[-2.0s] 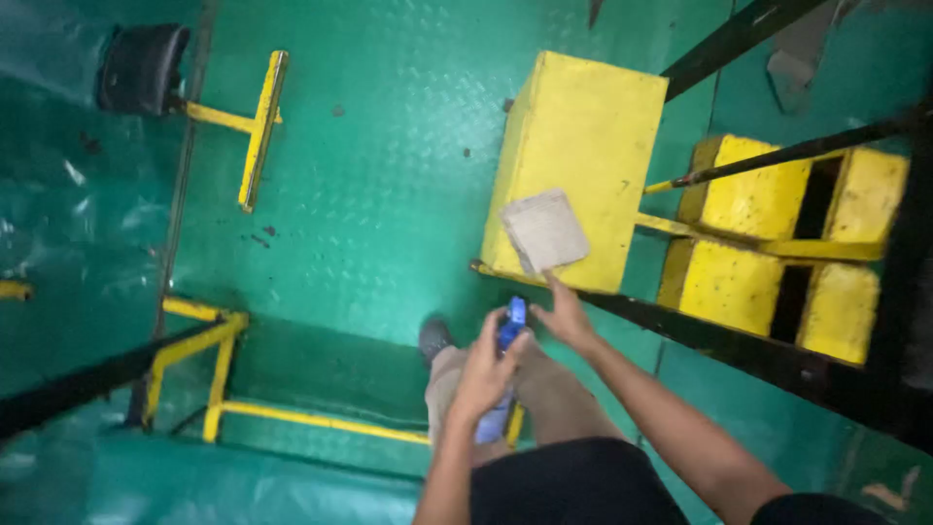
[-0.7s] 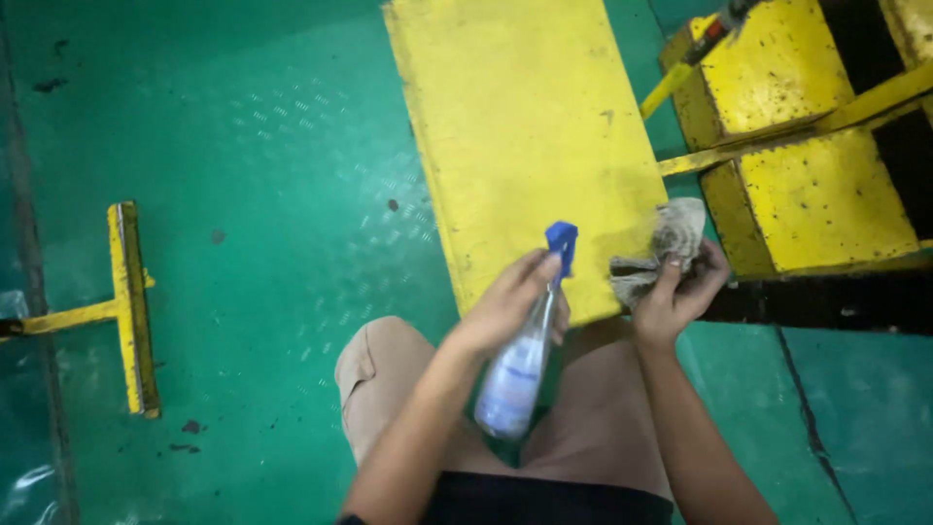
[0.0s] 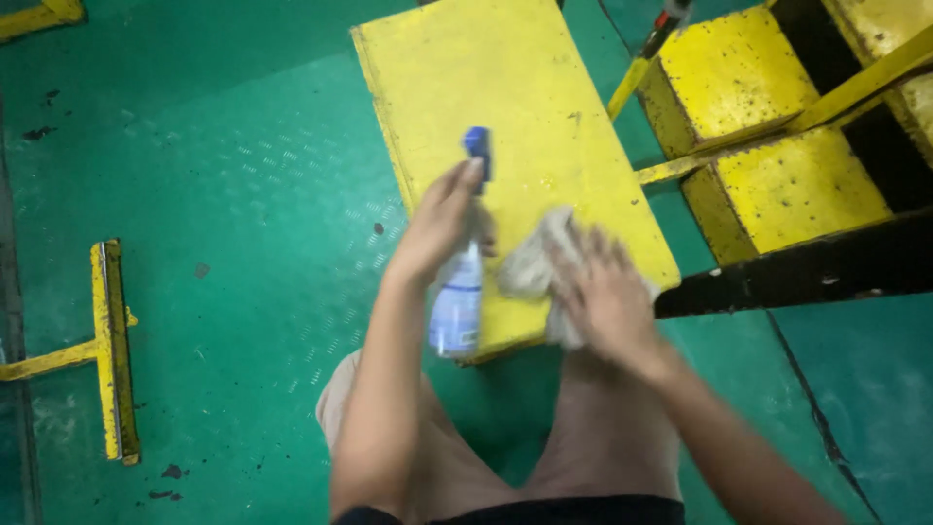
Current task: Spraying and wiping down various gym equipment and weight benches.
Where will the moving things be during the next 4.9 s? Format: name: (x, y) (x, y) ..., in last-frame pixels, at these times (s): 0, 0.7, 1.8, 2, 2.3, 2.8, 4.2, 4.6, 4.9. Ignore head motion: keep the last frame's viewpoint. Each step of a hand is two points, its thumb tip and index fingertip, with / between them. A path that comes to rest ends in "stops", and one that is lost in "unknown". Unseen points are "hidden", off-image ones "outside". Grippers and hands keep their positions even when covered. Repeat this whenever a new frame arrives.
clear spray bottle with blue trigger: (462, 262) (386, 263) (395, 249) (409, 268) (504, 283) (454, 256) (404, 261) (406, 266) (401, 270)
gray cleaning cloth: (557, 270) (525, 171) (578, 241) (556, 267) (626, 390) (587, 235) (446, 228) (503, 108) (467, 304)
left hand: (473, 165)/(487, 176) (407, 237)/(391, 241) (410, 229)/(395, 216) (445, 252)/(432, 231) (620, 291)/(575, 279) (507, 192)/(495, 188) (428, 236)/(412, 224) (426, 235)/(415, 221) (414, 237)/(402, 220)
right hand: (550, 278)/(547, 230) (501, 181)/(525, 126) (579, 260)/(593, 218) (566, 290)/(569, 257) (655, 416)/(645, 392) (579, 231)/(595, 188) (445, 250)/(451, 196) (500, 126)/(498, 81) (469, 324)/(469, 267)

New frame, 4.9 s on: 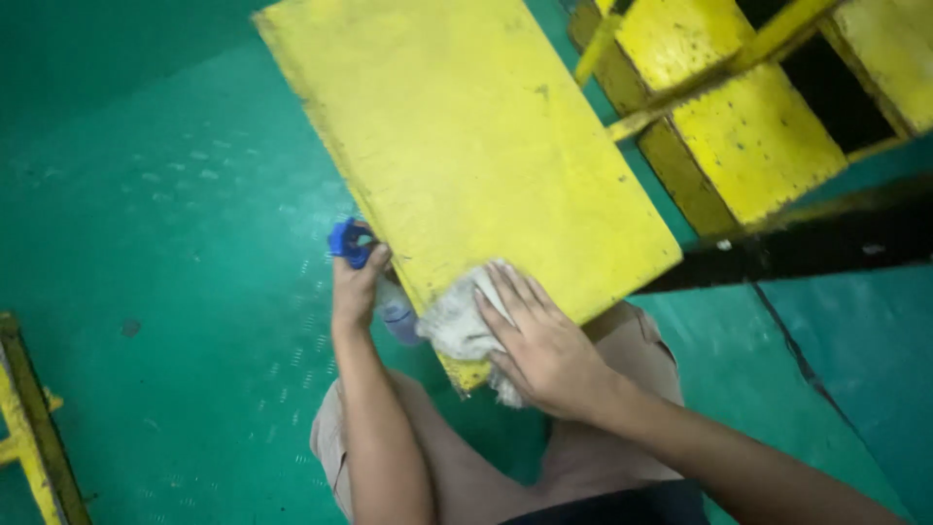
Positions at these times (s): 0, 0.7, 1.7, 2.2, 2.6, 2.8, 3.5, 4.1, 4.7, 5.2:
clear spray bottle with blue trigger: (379, 284) (356, 302) (471, 9) (512, 155) (509, 232) (411, 254) (338, 291) (374, 255) (381, 267) (374, 262)
gray cleaning cloth: (478, 324) (393, 226) (460, 246) (469, 272) (535, 292) (547, 150) (398, 252) outside (412, 40) (579, 270)
left hand: (387, 244)/(368, 226) (353, 249)/(345, 253) outside (625, 94)/(550, 130) (631, 157)/(590, 180) (402, 148)/(458, 149) (356, 221)/(343, 212) (407, 214)/(354, 192) (394, 231)/(374, 216) (408, 232)/(377, 237)
right hand: (482, 344)/(471, 278) (399, 247)/(385, 187) (446, 254)/(443, 195) (446, 263)/(449, 222) (543, 301)/(548, 265) (530, 156)/(556, 105) (394, 267)/(386, 203) outside (406, 41)/(417, 13) (582, 284)/(583, 227)

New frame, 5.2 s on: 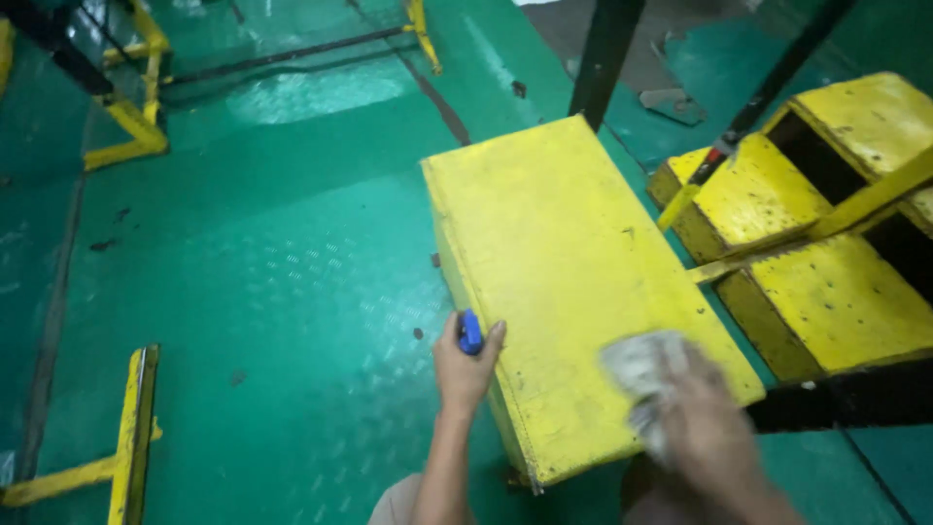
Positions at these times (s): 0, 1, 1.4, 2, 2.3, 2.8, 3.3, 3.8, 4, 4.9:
gray cleaning cloth: (652, 382) (469, 173) (531, 415) (638, 333) (574, 185) (437, 186) (647, 417) (597, 246) (577, 362) (560, 153)
left hand: (502, 326)/(475, 327) (493, 313)/(473, 314) (484, 309)/(463, 319) (514, 326)/(478, 316) (508, 324)/(477, 323) (497, 328)/(467, 322) (508, 329)/(478, 334) (513, 329)/(483, 331) (508, 328)/(481, 330) (493, 317)/(475, 330)
right hand: (654, 396)/(656, 344) (470, 182)/(470, 166) (537, 433)/(526, 371) (622, 339)/(645, 294) (564, 192)/(592, 164) (428, 190)/(434, 160) (651, 433)/(645, 396) (577, 258)/(596, 221) (572, 375)/(574, 319) (555, 178)/(560, 163)

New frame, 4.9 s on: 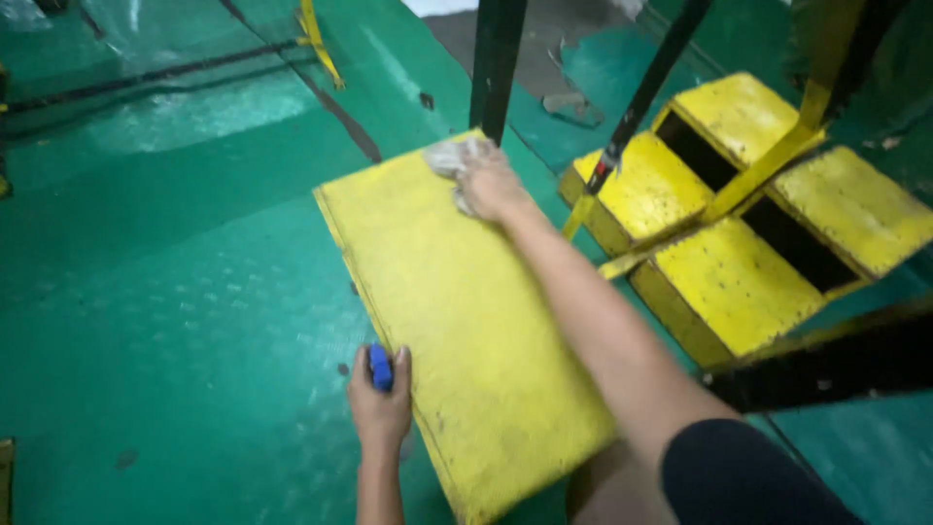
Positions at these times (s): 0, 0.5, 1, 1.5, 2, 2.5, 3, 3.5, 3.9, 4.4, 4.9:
clear spray bottle with blue trigger: (382, 382) (385, 409) (374, 433) (340, 423) (294, 480) (367, 382) (419, 498) (339, 428) (579, 371) (471, 353) (460, 350)
gray cleaning cloth: (459, 168) (514, 437) (333, 224) outside (416, 361) (412, 353) (420, 340) (381, 367) (419, 343) (374, 456) (404, 410)
left hand: (405, 350)/(388, 366) (399, 358)/(383, 373) (383, 384)/(374, 399) (340, 367)/(337, 382) (287, 421)/(284, 404) (335, 303)/(364, 309) (408, 398)/(424, 431) (348, 409)/(344, 381) (490, 319)/(474, 287) (374, 479)/(358, 461) (410, 422)/(396, 393)
right hand: (459, 191)/(463, 176) (540, 448)/(519, 392) (348, 221)/(341, 191) outside/(473, 522) (431, 375)/(426, 323) (419, 374)/(422, 316) (424, 365)/(432, 311) (410, 493)/(396, 375) (579, 340)/(590, 304) (387, 333)/(404, 315) (381, 332)/(411, 307)

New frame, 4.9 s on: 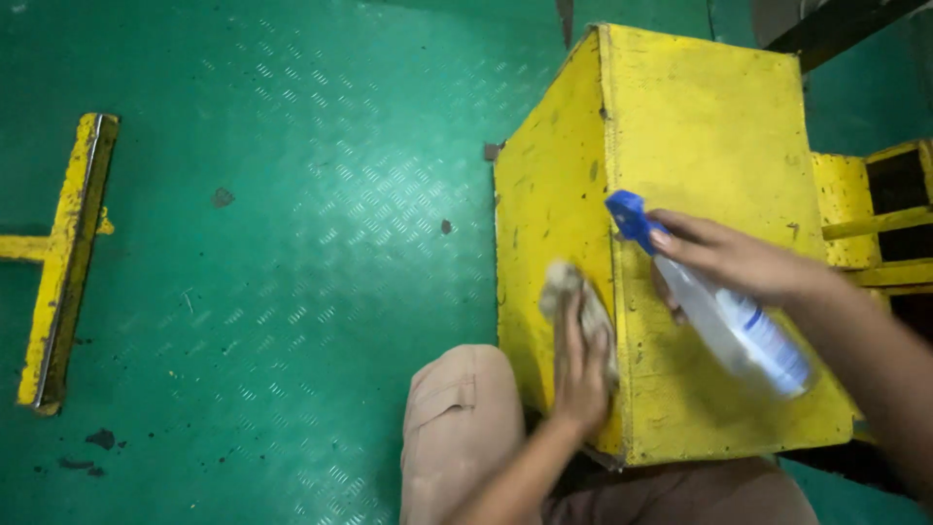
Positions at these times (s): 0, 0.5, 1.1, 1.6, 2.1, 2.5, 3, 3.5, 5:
clear spray bottle with blue trigger: (714, 302) (750, 338) (755, 323) (750, 327) (747, 322) (743, 325) (748, 310) (747, 318) (708, 315)
gray cleaning cloth: (577, 318) (588, 330) (539, 113) (554, 240) (582, 259) (530, 353) (511, 226) (574, 135) (533, 274)
left hand: (594, 336)/(571, 296) (605, 354)/(594, 311) (549, 143)/(548, 119) (563, 243)/(553, 216) (607, 292)/(598, 252) (540, 341)/(543, 339) (516, 212)/(511, 204) (601, 156)/(587, 120) (546, 264)/(543, 268)
right hand: (646, 240)/(650, 225) (786, 246)/(698, 247) (794, 252)/(702, 254) (787, 255)/(698, 256) (783, 247)/(697, 248) (780, 241)/(695, 241) (785, 234)/(697, 236) (782, 240)/(696, 242) (727, 252)/(665, 246)

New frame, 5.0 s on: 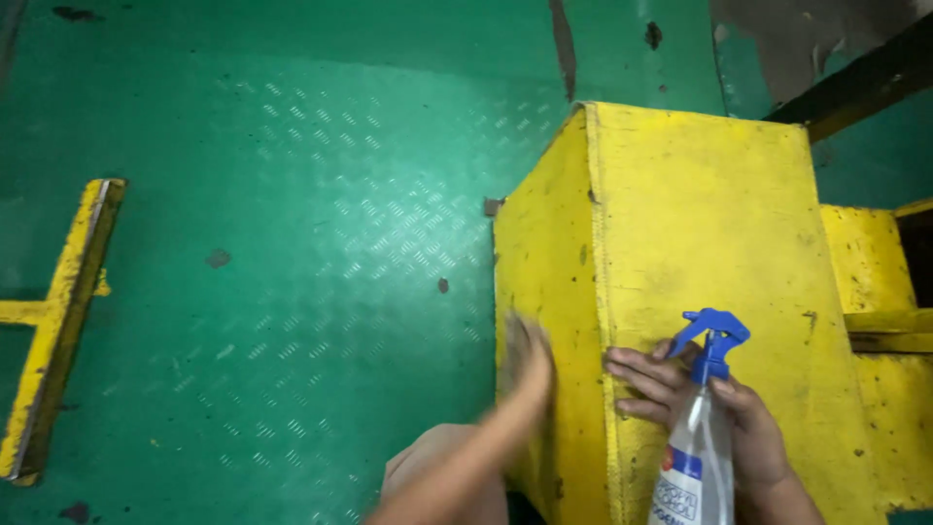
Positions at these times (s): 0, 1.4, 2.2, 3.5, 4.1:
clear spray bottle with blue trigger: (700, 445) (723, 481) (729, 472) (798, 328) (849, 352)
gray cleaning cloth: (523, 347) (521, 261) hidden outside hidden
left hand: (535, 339)/(536, 339) (525, 243)/(516, 238) unknown
right hand: (719, 373)/(652, 351) (745, 373)/(673, 343) (732, 370)/(668, 339) (741, 332)/(796, 303) outside

